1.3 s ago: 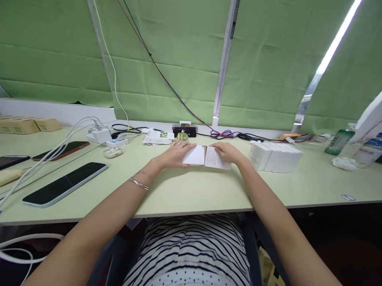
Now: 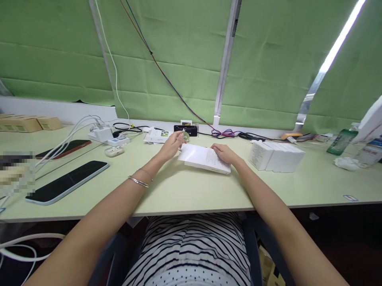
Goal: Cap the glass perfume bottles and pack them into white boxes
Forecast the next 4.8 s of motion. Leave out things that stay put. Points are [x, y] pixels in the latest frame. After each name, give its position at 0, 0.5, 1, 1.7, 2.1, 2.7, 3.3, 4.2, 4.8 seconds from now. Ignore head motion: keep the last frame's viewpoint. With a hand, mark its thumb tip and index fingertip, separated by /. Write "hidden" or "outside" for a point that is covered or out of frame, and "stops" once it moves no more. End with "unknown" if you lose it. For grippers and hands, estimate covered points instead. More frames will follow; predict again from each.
white perfume box with red picture: [212, 160] [202, 152] [198, 153] [203, 156] [204, 156] [204, 155] [201, 159] [208, 153] [208, 154]
pink glass perfume bottle with gold top: [182, 143] [182, 143] [182, 143] [182, 143] [182, 143] [182, 143] [182, 142] [189, 157] [189, 147]
left hand: [185, 135]/[186, 135] [194, 154]/[193, 156] [190, 145]/[195, 141] [191, 148]/[196, 148] [197, 160]/[199, 162] unknown
right hand: [214, 148]/[210, 151] [205, 149]/[201, 144] [200, 153]/[201, 147] [197, 165]/[197, 143] [198, 168]/[199, 144] [198, 167]/[197, 145] [200, 171]/[200, 152] [201, 157]/[206, 137] [204, 159]/[201, 142]

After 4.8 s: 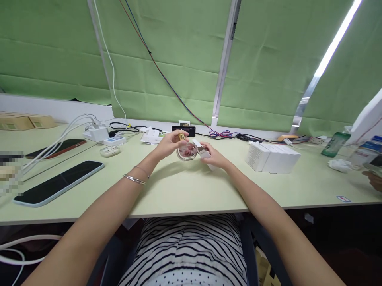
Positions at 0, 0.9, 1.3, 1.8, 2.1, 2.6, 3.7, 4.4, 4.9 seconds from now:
white perfume box with red picture: [206, 156] [200, 160] [198, 161] [197, 161] [197, 158] stops
pink glass perfume bottle with gold top: [187, 149] [189, 140] [196, 145] hidden hidden hidden hidden hidden hidden
left hand: [188, 142]/[188, 136] [190, 138]/[186, 127] [200, 148]/[199, 140] [199, 147]/[200, 148] [197, 151]/[196, 141] [190, 142]/[189, 145] [191, 144]/[192, 145] [194, 148]/[193, 148] [194, 148]/[195, 143]
right hand: [202, 160]/[199, 143] [201, 158]/[198, 147] [198, 157]/[198, 148] [198, 160]/[197, 146] [200, 156]/[201, 145] [200, 152]/[207, 138] [203, 148]/[210, 145] [202, 150]/[206, 145] [202, 148]/[205, 146]

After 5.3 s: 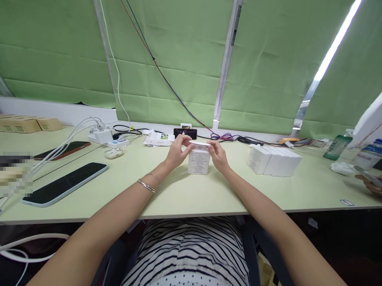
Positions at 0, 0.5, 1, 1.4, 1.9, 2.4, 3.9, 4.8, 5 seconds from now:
white perfume box with red picture: [199, 160] [199, 161] [199, 161] [198, 161] [229, 153] [250, 155] stops
white perfume box with green picture: [160, 138] [160, 138] [160, 138] [160, 138] [160, 138] [160, 138] [157, 119] [198, 164] [197, 163]
left hand: [193, 144]/[190, 140] [191, 146]/[192, 143] [193, 150]/[195, 150] [196, 152]/[197, 149] [194, 169]/[193, 164] [194, 169]/[193, 164] [153, 128]/[151, 127] [191, 175]/[194, 156] [189, 173]/[191, 158]
right hand: [209, 146]/[207, 145] [209, 149]/[207, 149] [206, 153]/[203, 151] [201, 156]/[201, 152] [231, 147]/[230, 142] [246, 147]/[246, 141] [204, 164]/[203, 161] [214, 153]/[211, 154] [212, 163]/[207, 157]

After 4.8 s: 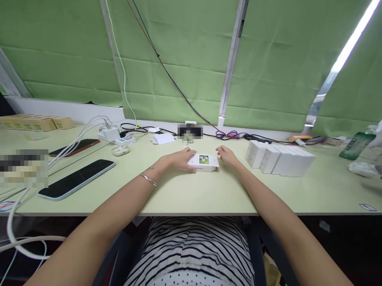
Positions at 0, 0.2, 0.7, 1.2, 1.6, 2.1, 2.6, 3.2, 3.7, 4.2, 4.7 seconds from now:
white perfume box with green picture: [203, 162] [201, 161] [201, 161] [203, 153] [206, 151] [206, 158] [198, 154] [201, 156] [201, 161] stops
left hand: [196, 173]/[199, 154] [194, 171]/[196, 155] [193, 171]/[197, 155] [191, 148]/[195, 146] [196, 163]/[197, 151] [199, 153]/[201, 150] [187, 153]/[194, 148] [192, 160]/[199, 151] [200, 169]/[203, 151] [200, 167]/[198, 154] [201, 167]/[198, 156]
right hand: [220, 151]/[216, 152] [217, 162]/[212, 155] [216, 167]/[208, 156] [223, 155]/[217, 153] [218, 156]/[214, 150] [221, 152]/[217, 150] [217, 150]/[214, 147] [211, 159]/[209, 154] [214, 160]/[206, 158] [210, 161]/[206, 156] [208, 163]/[204, 157]

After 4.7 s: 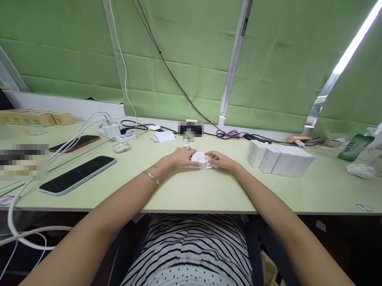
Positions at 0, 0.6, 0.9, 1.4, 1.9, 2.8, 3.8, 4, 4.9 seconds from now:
white perfume box with green picture: [198, 159] [198, 159] [198, 159] [198, 159] [198, 159] [198, 160] [201, 149] [203, 149] [237, 145]
left hand: [201, 165]/[198, 154] [201, 165]/[198, 154] [201, 165]/[198, 154] [201, 165]/[198, 154] [201, 165]/[198, 153] [201, 165]/[198, 153] [202, 149]/[197, 140] [200, 148]/[198, 138] [197, 162]/[197, 153]
right hand: [208, 162]/[205, 155] [206, 166]/[206, 157] [206, 166]/[206, 158] [206, 166]/[206, 159] [207, 163]/[207, 157] [205, 161]/[203, 153] [202, 166]/[207, 149] [203, 157]/[209, 144] [234, 142]/[250, 131]

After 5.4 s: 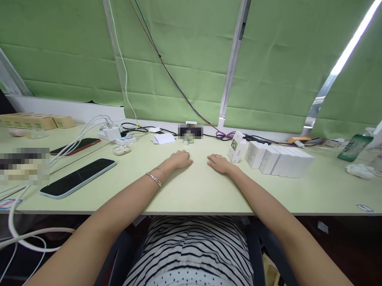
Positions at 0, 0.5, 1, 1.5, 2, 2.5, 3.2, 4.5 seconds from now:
white cardboard insert: [164, 138] [165, 138] [179, 146] [199, 158] [200, 161] [200, 161] [199, 155] [205, 164]
left hand: [193, 161]/[189, 158] [174, 148]/[165, 143] unknown
right hand: [208, 163]/[206, 159] [208, 163]/[207, 159] [208, 163]/[207, 159] [209, 159]/[204, 154] [207, 164]/[205, 155] [207, 165]/[205, 154] [211, 150]/[208, 154] [211, 156]/[209, 155]

